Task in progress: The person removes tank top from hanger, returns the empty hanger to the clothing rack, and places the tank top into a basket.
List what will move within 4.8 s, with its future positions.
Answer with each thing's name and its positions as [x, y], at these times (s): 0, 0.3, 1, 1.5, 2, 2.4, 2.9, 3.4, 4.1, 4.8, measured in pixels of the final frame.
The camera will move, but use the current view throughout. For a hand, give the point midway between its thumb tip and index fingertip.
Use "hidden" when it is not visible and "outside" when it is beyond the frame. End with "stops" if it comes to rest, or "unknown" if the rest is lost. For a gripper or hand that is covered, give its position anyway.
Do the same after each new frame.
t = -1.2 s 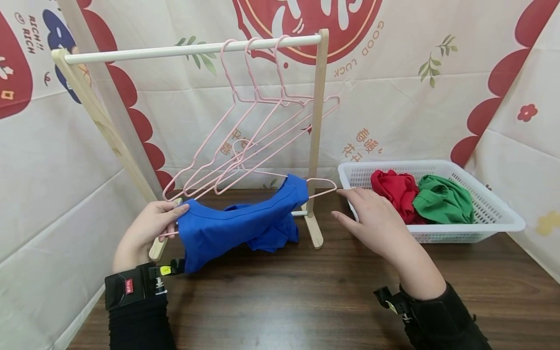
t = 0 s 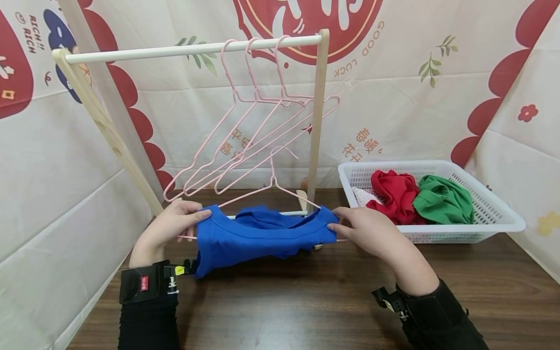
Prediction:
blue tank top: [261, 238] [264, 239] [265, 238] [263, 235] [267, 234] [272, 233] [276, 234] [276, 235] [279, 233] [279, 229]
pink wire hanger: [272, 207] [279, 210] [283, 206] [283, 198] [290, 196] [305, 191] [325, 197] [336, 199] [341, 196] [343, 195]
left hand: [214, 220] [217, 221] [217, 220] [221, 214] [224, 212] [237, 207] [256, 213] [258, 215] [245, 214] [236, 213]
right hand: [339, 222] [343, 229] [347, 222] [350, 210] [356, 198] [360, 193] [354, 196] [356, 195] [365, 190] [369, 186]

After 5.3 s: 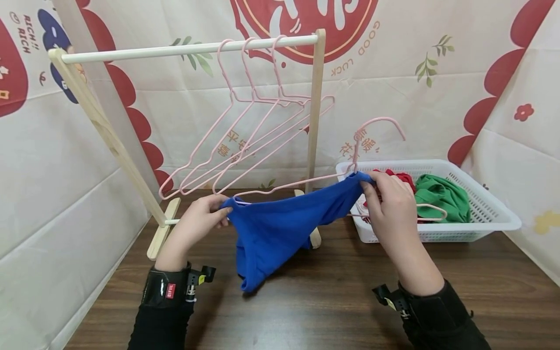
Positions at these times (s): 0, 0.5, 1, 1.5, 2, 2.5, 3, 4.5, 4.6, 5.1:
blue tank top: [282, 226] [283, 238] [283, 243] [284, 248] [284, 247] [284, 247] [284, 245] [279, 236] stops
pink wire hanger: [348, 191] [340, 195] [338, 196] [335, 197] [321, 188] [306, 181] [299, 177] [267, 165] [264, 164] [254, 159]
left hand: [242, 208] [249, 211] [252, 216] [240, 208] [220, 202] [204, 199] [194, 197] [158, 181] [155, 181] [148, 179]
right hand: [372, 178] [364, 182] [362, 184] [361, 185] [360, 186] [361, 186] [359, 186] stops

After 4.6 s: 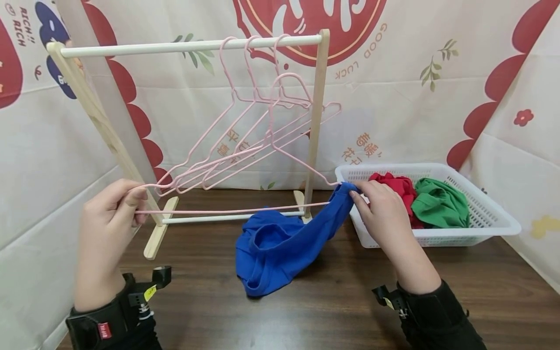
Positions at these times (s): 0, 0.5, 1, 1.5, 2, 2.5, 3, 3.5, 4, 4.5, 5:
pink wire hanger: [270, 173] [259, 168] [244, 154] [255, 154] [266, 157] [271, 154] [258, 139] [228, 140] [177, 130] [139, 125] [116, 130]
left hand: [155, 193] [147, 192] [136, 190] [152, 187] [168, 187] [170, 187] [153, 191] [125, 196] [100, 195] [81, 201] [70, 208]
right hand: [360, 189] [362, 191] [357, 197] [356, 196] [356, 196] [346, 204] [351, 209] [359, 211] [356, 215] [345, 223] [328, 230]

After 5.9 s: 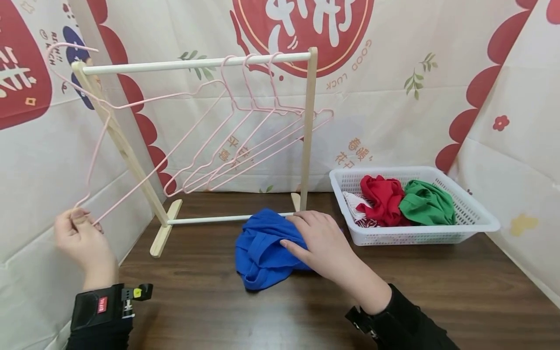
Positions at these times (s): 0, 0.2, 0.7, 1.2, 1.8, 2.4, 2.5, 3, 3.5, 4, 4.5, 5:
pink wire hanger: [134, 135] [145, 129] [168, 117] [191, 115] [214, 123] [220, 133] stops
left hand: [92, 209] [103, 202] [125, 186] [138, 174] [155, 170] [160, 177] [161, 178] [163, 181] [156, 179] [164, 178] [195, 192] [226, 209]
right hand: [292, 231] [292, 227] [292, 220] [291, 211] [290, 209] [290, 214] [290, 215] [286, 216] [286, 218] [290, 225] [289, 235] [285, 243]

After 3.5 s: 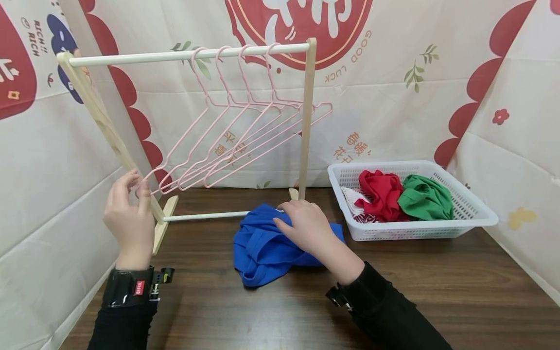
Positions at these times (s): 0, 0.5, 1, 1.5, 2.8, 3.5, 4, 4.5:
blue tank top: [274, 245] [274, 245] [274, 245] [274, 245] [270, 247] [280, 258] [283, 258] [295, 254]
left hand: [149, 177] [157, 177] [191, 191] [222, 207] [251, 228] [258, 230] [259, 229] [262, 221]
right hand: [284, 215] [289, 222] [287, 232] [283, 240] [288, 245] [296, 250] [301, 243] [310, 232]

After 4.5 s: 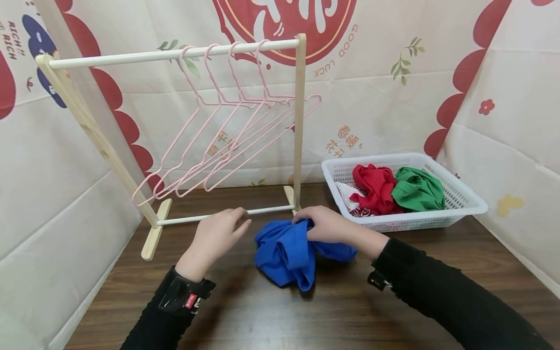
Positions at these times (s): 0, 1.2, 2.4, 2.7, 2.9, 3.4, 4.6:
blue tank top: [293, 252] [314, 208] [356, 165] [367, 156] [372, 159] [372, 171] hidden
left hand: [258, 220] [263, 203] [291, 200] [293, 198] [296, 197] [296, 198] [292, 201]
right hand: [306, 229] [332, 174] [391, 124] [404, 116] [406, 118] [402, 135] unknown

